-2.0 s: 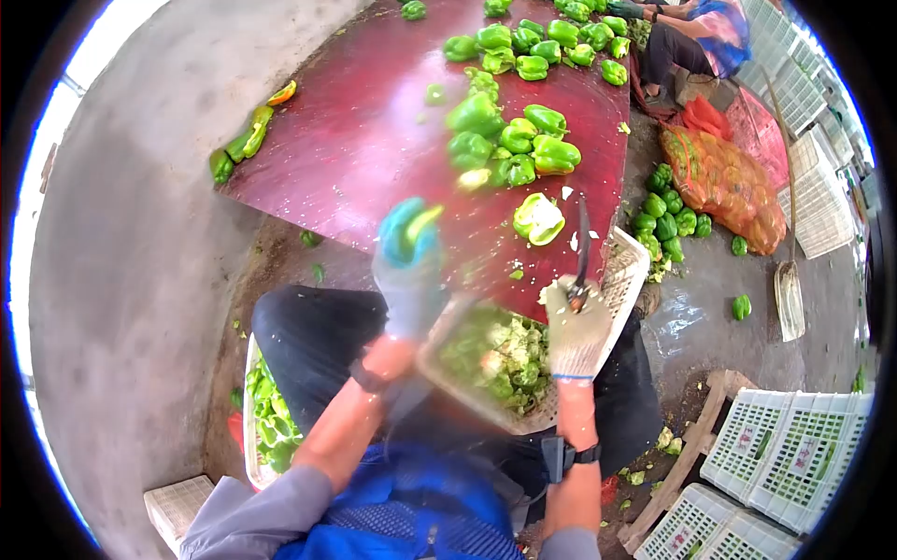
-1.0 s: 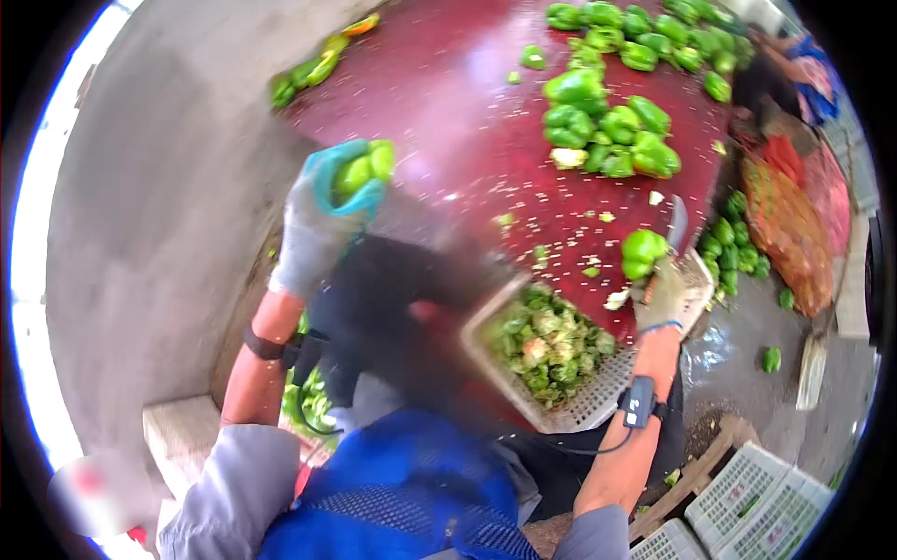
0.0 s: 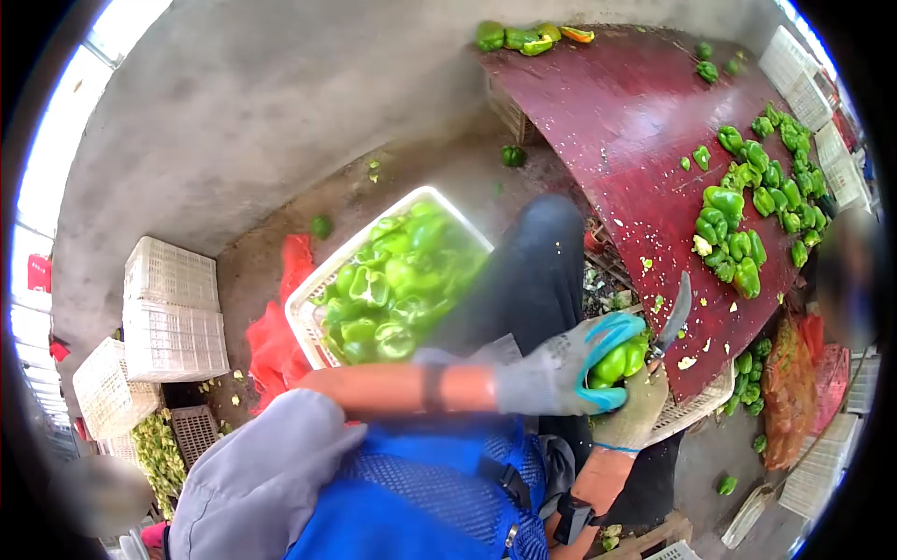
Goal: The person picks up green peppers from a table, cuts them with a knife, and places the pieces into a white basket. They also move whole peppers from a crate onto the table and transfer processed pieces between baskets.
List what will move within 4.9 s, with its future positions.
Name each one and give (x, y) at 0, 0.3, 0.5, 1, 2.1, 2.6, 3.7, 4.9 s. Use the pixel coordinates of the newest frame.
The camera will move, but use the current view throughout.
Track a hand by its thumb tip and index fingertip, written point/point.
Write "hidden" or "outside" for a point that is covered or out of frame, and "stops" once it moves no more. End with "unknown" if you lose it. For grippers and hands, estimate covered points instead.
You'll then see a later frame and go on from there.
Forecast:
curved knife: (673, 322) (673, 344) (675, 360) (645, 384) (674, 409) (636, 419) (749, 263) (705, 339)
green pepper half: (618, 360) (625, 345) (630, 356) (633, 385) (646, 385) (646, 389) (612, 151) hidden
green and orange pepper: (747, 277) (747, 277) (747, 277) (747, 277) (747, 277) (747, 277) (749, 274) (720, 351)
left hand: (614, 386)/(640, 322) (632, 352)/(640, 320) (635, 352)/(645, 331) (636, 399)/(641, 362) (657, 364)/(666, 357) (653, 383)/(664, 371) (636, 168)/(637, 132) (666, 367)/(699, 314)
right hand: (635, 348)/(630, 340) (631, 357)/(626, 362) (643, 368)/(639, 375) (619, 406)/(629, 398) (654, 409)/(661, 407) (610, 420)/(609, 421) (738, 289)/(759, 268) (689, 349)/(679, 346)

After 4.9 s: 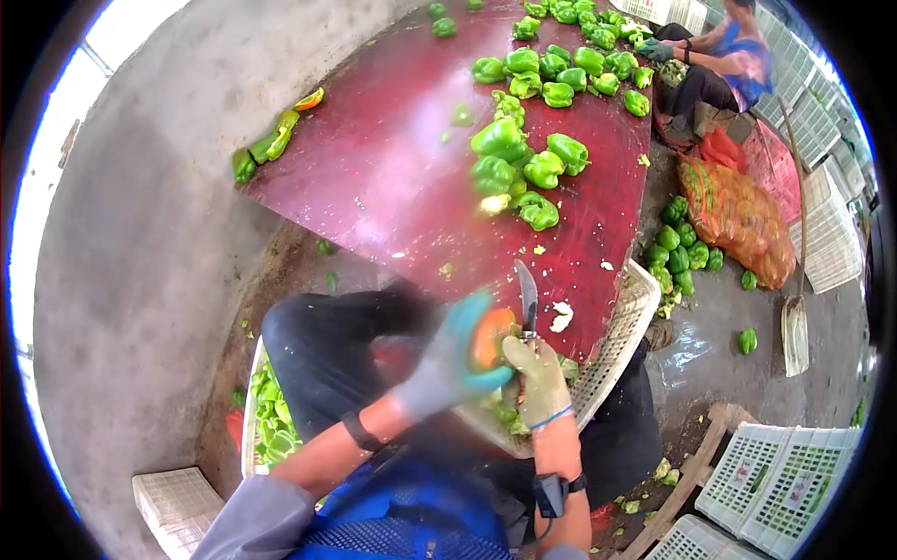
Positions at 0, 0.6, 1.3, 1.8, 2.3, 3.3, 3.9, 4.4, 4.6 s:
curved knife: (528, 305) (551, 196) (606, 246) (584, 310) (554, 267) (569, 280) (544, 306) hidden hidden
green and orange pepper: (492, 340) (335, 173) (328, 134) stops
small wrinkled green pepper: (538, 211) (538, 211) (567, 283) (539, 404) stops
dark green pepper: (492, 175) (492, 175) (492, 175) (510, 184) (491, 263) (525, 274) (527, 274) stops
left hand: (500, 364)/(488, 296) (353, 176)/(318, 150) (478, 212)/(477, 182) (513, 196)/(506, 162) (474, 245)/(494, 235) (526, 292)/(506, 246) (531, 298)/(516, 243) (542, 266)/(532, 249) (547, 277)/(535, 261)
right hand: (508, 333)/(505, 332) (537, 227)/(569, 195) (585, 270)/(582, 273) (567, 343)/(573, 334) (543, 266)/(556, 252) (550, 300)/(551, 305) (540, 313)/(545, 313) (528, 313)/(530, 313) (530, 320)/(530, 319)

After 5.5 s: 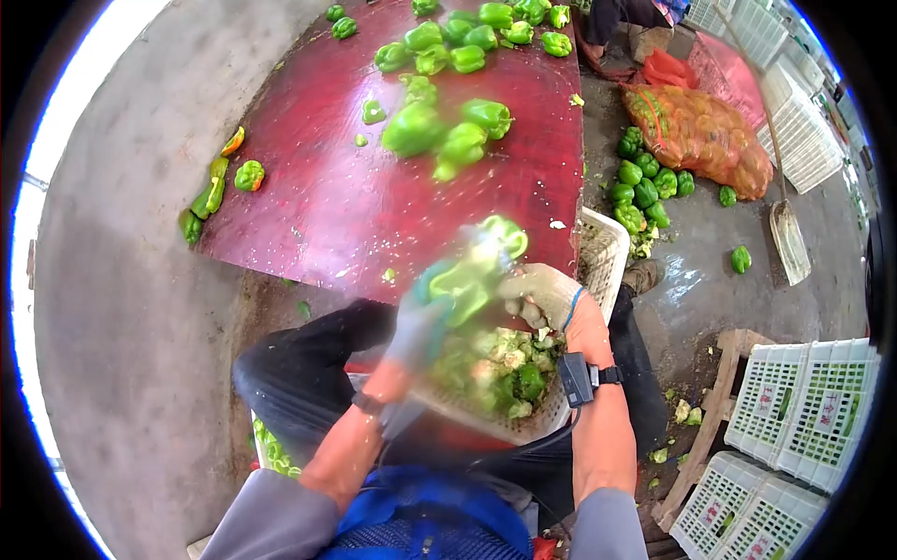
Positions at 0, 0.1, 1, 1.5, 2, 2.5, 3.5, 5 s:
curved knife: (502, 263) (504, 246) (489, 290) (504, 332) (505, 217) (534, 240) (407, 408) hidden
dark green pepper: (462, 290) (455, 309) (460, 341) (440, 330) (389, 249) (208, 357) hidden hidden
green pepper half with core: (502, 238) (502, 238) (502, 238) (502, 238) (499, 230) (472, 302) (377, 463) (458, 442)
left hand: (455, 299)/(454, 264) (448, 314)/(448, 278) (467, 346)/(465, 316) (440, 334)/(441, 301) (393, 247)/(383, 219) (210, 351)/(197, 330) (414, 419)/(418, 381) (456, 401)/(463, 376)
right hand: (511, 284)/(514, 289) (504, 283)/(511, 287) (477, 340)/(473, 331) (487, 378)/(486, 371) (514, 257)/(528, 232) (508, 279)/(502, 268) (410, 447)/(413, 431) (455, 402)/(461, 398)

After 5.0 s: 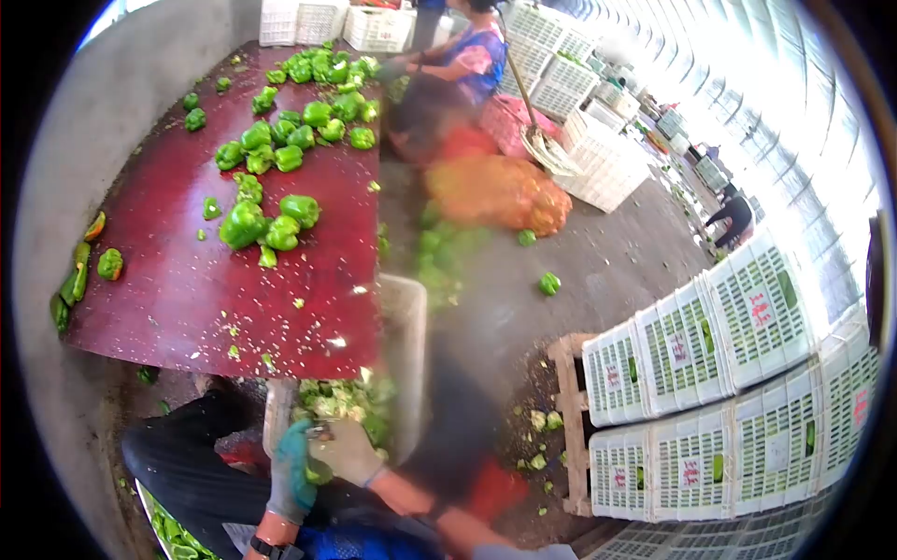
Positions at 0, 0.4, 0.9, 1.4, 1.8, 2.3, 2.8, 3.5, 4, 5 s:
curved knife: hidden hidden (302, 263) (248, 264) (213, 266) (298, 301) (315, 311) hidden hidden (315, 305)
green pepper half with core: (318, 459) (197, 344) (201, 319) (118, 447) hidden hidden hidden hidden hidden hidden
large green pepper: (242, 225) (242, 225) (242, 225) (233, 234) (220, 284) (272, 310) (285, 311) (280, 309) (288, 316) (252, 350)
left hand: (309, 437)/(309, 418) (216, 342)/(199, 315) (217, 327)/(208, 308) (126, 448)/(119, 443) (169, 523)/(154, 517) (231, 328)/(219, 308) (283, 313)/(269, 293) (279, 313)/(263, 292) (287, 322)/(267, 297) (246, 348)/(254, 325)
right hand: (308, 437)/(313, 436) (338, 410)/(354, 418) (288, 277)/(297, 263) (236, 230)/(240, 217) (230, 288)/(232, 265) (281, 327)/(291, 301) (312, 338)/(317, 332) (307, 341)/(310, 339) (303, 353)/(305, 352) (309, 343)/(318, 346)

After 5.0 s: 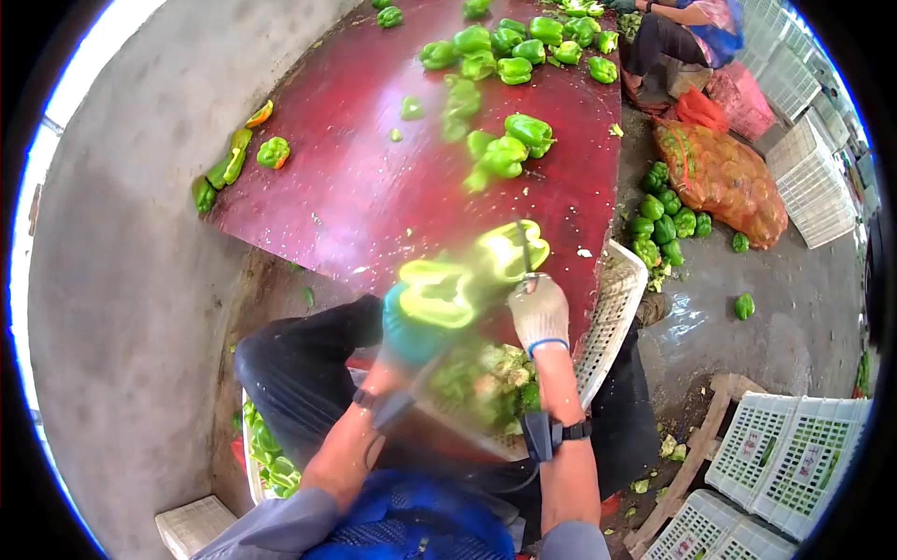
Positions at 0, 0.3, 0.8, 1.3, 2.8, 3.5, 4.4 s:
curved knife: (527, 255) (505, 339) hidden hidden (560, 329) (524, 234) (443, 377)
large green pepper: (436, 293) (423, 307) (420, 346) (432, 356) (418, 318) (258, 315) hidden
large green pepper half: (512, 251) (512, 251) (512, 251) (512, 251) (512, 251) (506, 260) (396, 431)
left hand: (430, 293)/(447, 264) (406, 310)/(424, 281) (397, 341)/(417, 292) (395, 341)/(431, 318) (427, 324)/(413, 274) (270, 315)/(228, 279) (377, 439)/(389, 388)
right hand: (505, 296)/(514, 302) (487, 344)/(500, 338) (449, 411)/(459, 398) (425, 431)/(427, 435) (525, 363)/(533, 365) (496, 284)/(505, 271) (433, 447)/(433, 406)

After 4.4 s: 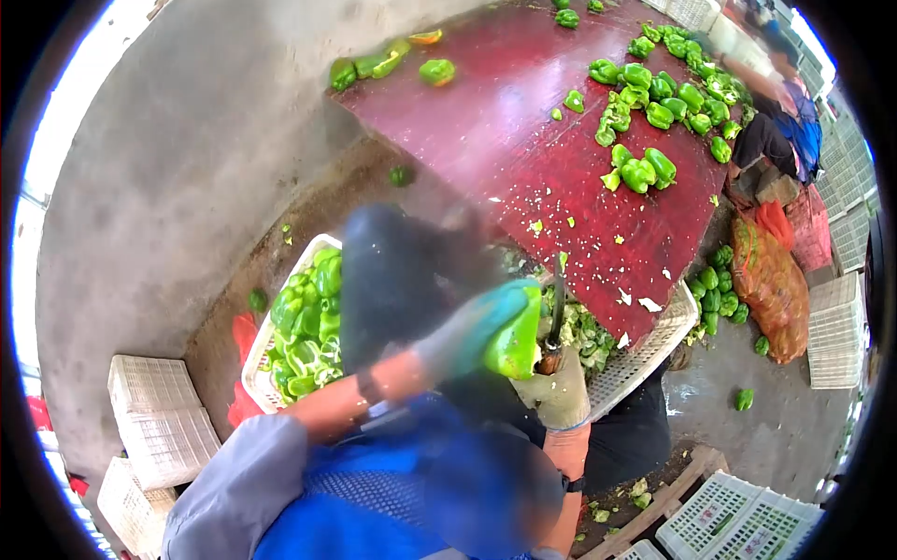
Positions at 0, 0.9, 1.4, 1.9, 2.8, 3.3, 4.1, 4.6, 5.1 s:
curved knife: (556, 308) (580, 354) (569, 347) (606, 326) (509, 334) (513, 343) hidden hidden (577, 295)
large green pepper half: (516, 332) (505, 333) (526, 326) (517, 311) (512, 307) (535, 306) (530, 311) (571, 271) (528, 295)
left hand: (530, 319)/(546, 284) (489, 274)/(496, 270) (514, 292)/(526, 277) (505, 319)/(529, 283) (523, 324)/(519, 280) (537, 315)/(542, 281) (520, 279)/(538, 282) (535, 289)/(546, 262) (296, 316)/(282, 294)
right hand: (517, 370)/(532, 332) (559, 336)/(572, 326) (523, 347)/(539, 332) (562, 359)/(555, 346) (503, 362)/(515, 355) (499, 368)/(509, 368) (537, 336)/(539, 336) (567, 279)/(566, 277) (540, 292)/(589, 270)

